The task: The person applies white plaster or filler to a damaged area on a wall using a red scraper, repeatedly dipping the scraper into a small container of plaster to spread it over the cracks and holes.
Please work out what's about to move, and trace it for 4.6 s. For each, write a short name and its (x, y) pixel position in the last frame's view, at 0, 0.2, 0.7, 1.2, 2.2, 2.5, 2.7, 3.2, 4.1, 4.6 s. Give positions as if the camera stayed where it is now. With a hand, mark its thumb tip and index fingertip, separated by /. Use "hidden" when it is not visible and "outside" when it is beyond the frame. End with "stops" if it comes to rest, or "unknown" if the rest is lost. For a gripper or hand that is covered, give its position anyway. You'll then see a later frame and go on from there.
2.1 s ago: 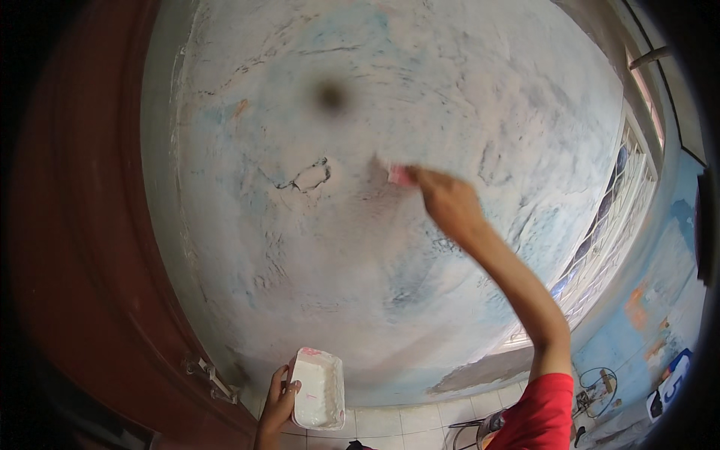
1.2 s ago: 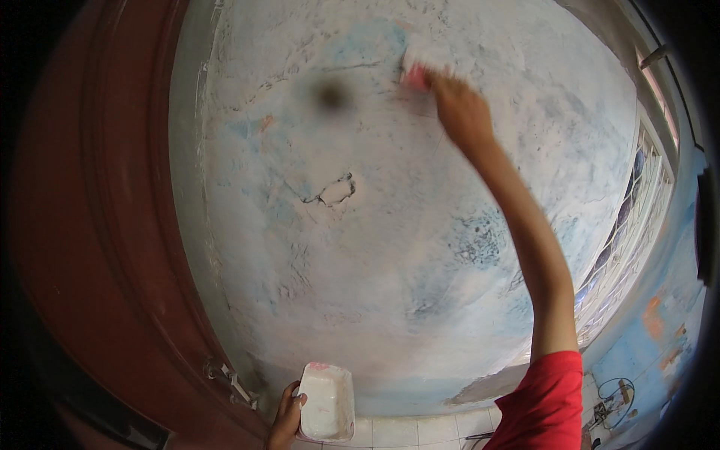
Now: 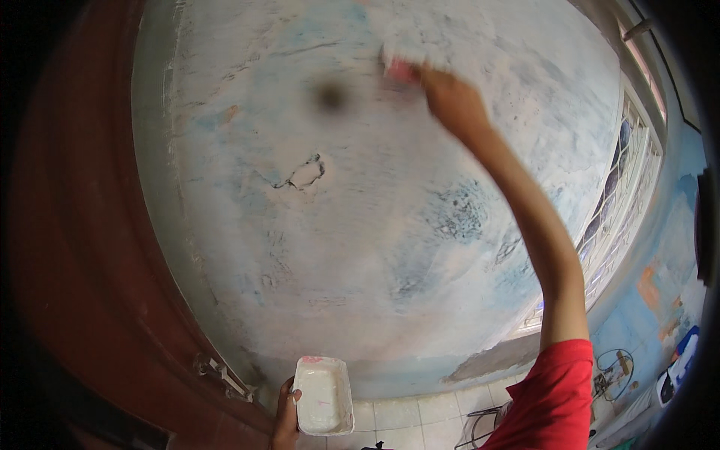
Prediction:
red plastic scraper: (407, 70) (374, 201) (341, 154) (330, 10) (313, 157) (366, 69) (324, 202) (291, 157) (297, 34) (256, 172)
plaster-coated pink rectangular container: (323, 396) (322, 398) (323, 402) (327, 401) (285, 402) (279, 400) (278, 401) (269, 401) (266, 401) (258, 396)
left hand: (301, 393)/(299, 378) (296, 396)/(292, 380) (303, 404)/(296, 388) (302, 401)/(297, 385) (258, 395)/(259, 378) (255, 393)/(258, 376) (253, 394)/(257, 376) (244, 392)/(253, 377) (238, 391)/(257, 384) (233, 391)/(253, 388)
right hand: (433, 90)/(419, 74) (397, 193)/(378, 182) (358, 166)/(350, 149) (356, 25)/(342, 14) (345, 154)/(323, 138) (393, 95)/(374, 76) (356, 196)/(335, 180) (310, 168)/(285, 148) (311, 51)/(305, 36) (278, 166)/(267, 152)

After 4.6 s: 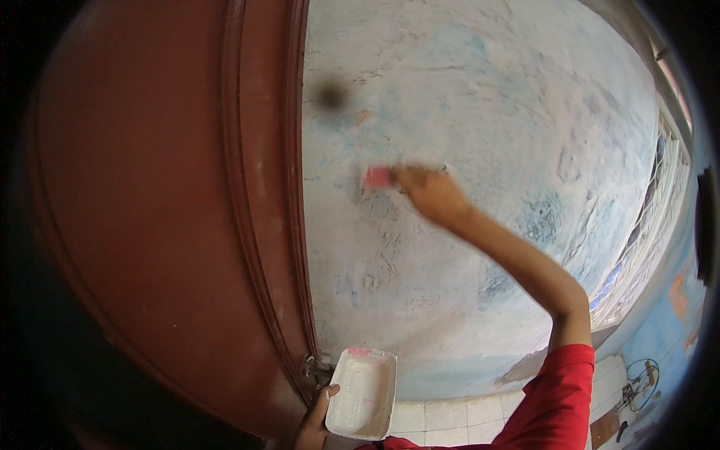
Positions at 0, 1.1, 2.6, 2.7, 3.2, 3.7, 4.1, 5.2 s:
red plastic scraper: (388, 177) (387, 187) (385, 92) (365, 166) (421, 292) (484, 400) (508, 415) (515, 386)
plaster-coated pink rectangular container: (361, 394) (367, 397) (373, 407) (374, 409) (382, 397) (443, 404) (488, 416) (509, 388)
left hand: (337, 391)/(353, 386) (342, 393)/(355, 389) (353, 403)/(356, 387) (351, 404)/(355, 391) (363, 403)/(366, 391) (435, 416)/(416, 389) (486, 430)/(463, 406) (497, 388)/(493, 378)
right hand: (412, 172)/(399, 158) (404, 194)/(391, 174) (393, 108)/(386, 95) (375, 177)/(366, 162) (440, 287)/(430, 285) (491, 403)/(490, 397) (517, 423)/(519, 410) (518, 394)/(520, 390)

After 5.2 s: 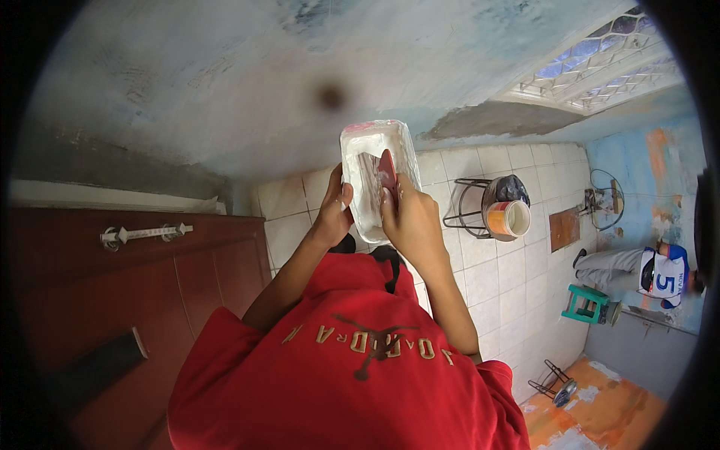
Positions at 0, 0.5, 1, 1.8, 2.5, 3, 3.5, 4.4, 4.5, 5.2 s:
red plastic scraper: (380, 179) (417, 152) (506, 143) (500, 54) (498, 75) (503, 78) (510, 37) outside (539, 2) (473, 54)
plaster-coated pink rectangular container: (379, 178) (416, 153) (465, 146) (462, 150) (459, 144) (460, 148) (454, 150) (400, 205) (403, 202) (390, 200)
left hand: (348, 183)/(357, 157) (391, 150)/(391, 138) (449, 145)/(433, 130) (442, 151)/(439, 143) (440, 146)/(439, 137) (440, 148)/(439, 140) (433, 156)/(432, 143) (371, 225)/(375, 195) (372, 225)/(376, 193) (362, 227)/(367, 193)
right hand: (386, 194)/(393, 187) (423, 162)/(426, 159) (518, 145)/(512, 139) (499, 72)/(501, 51) (502, 85)/(501, 64) (506, 88)/(504, 67) (510, 55)/(508, 33) (550, 20)/outside (541, 23)/(543, 3) (481, 64)/(478, 45)

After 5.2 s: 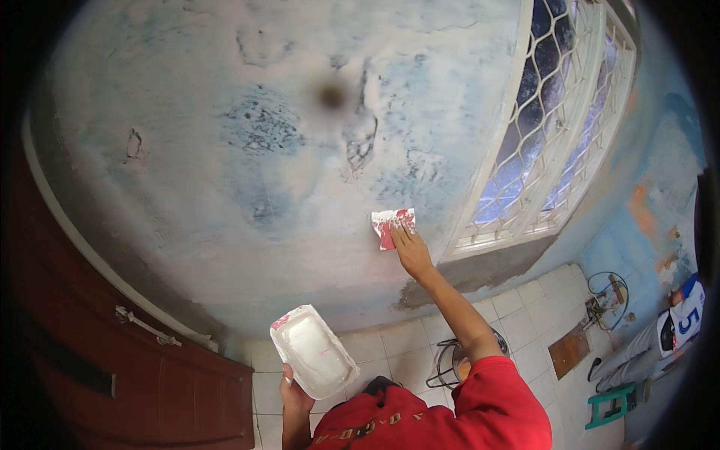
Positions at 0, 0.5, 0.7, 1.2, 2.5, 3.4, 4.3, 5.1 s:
red plastic scraper: (394, 228) (400, 152) (394, 228) (417, 132) (429, 160) (401, 157) (346, 271) (356, 319)
plaster-coated pink rectangular container: (314, 352) (314, 351) (314, 351) (314, 350) (334, 343) (340, 344) (300, 306) (303, 323)
right hand: (403, 235)/(396, 219) (410, 176)/(401, 155) (408, 234)/(397, 219) (426, 156)/(419, 136) (438, 180)/(430, 160) (419, 178)/(405, 158) (361, 286)/(357, 276) (346, 326)/(347, 306)

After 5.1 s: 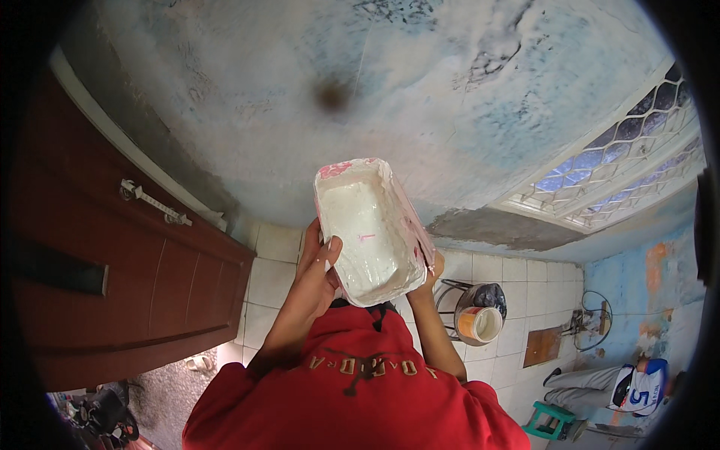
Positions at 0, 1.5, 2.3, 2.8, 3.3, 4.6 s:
red plastic scraper: (421, 242) (422, 232) (388, 258) (392, 266) (554, 133) (516, 51)
plaster-coated pink rectangular container: (369, 233) (347, 240) (353, 223) (363, 217) (399, 239) (383, 252)
left hand: (332, 234)/(334, 215) (359, 228)/(343, 190) (368, 200)/(352, 187) (368, 202)/(346, 186) (379, 225)/(375, 221) (364, 242)/(361, 234)
right hand: (406, 247)/(415, 225) (432, 226)/(439, 207) (397, 251)/(393, 240) (403, 255)/(398, 242) (551, 149)/(554, 136) (523, 81)/(523, 49)

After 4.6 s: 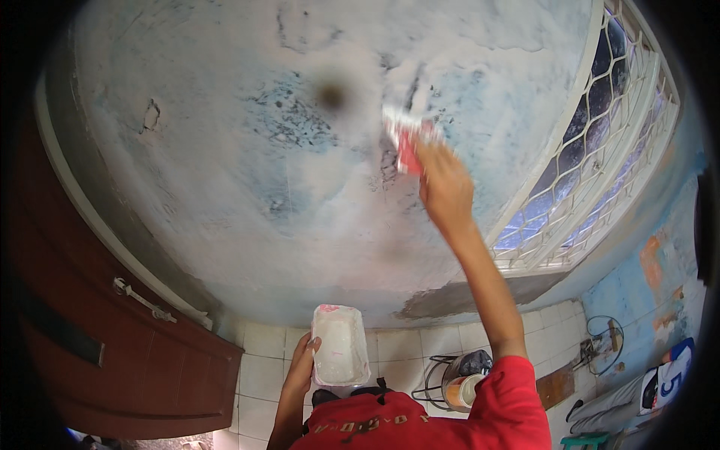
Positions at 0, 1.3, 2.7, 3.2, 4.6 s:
red plastic scraper: (413, 141) (378, 108) (369, 178) (346, 144) (280, 114)
plaster-coated pink rectangular container: (340, 345) (293, 341) (296, 357) (291, 361) (254, 362)
left hand: (318, 339)/(320, 331) (271, 332)/(279, 324) (275, 346)/(279, 337) (272, 352)/(274, 342) (230, 359)/(234, 349)
right hand: (427, 168)/(417, 137) (398, 129)/(382, 103) (374, 204)/(370, 179) (356, 183)/(346, 153) (292, 149)/(280, 124)

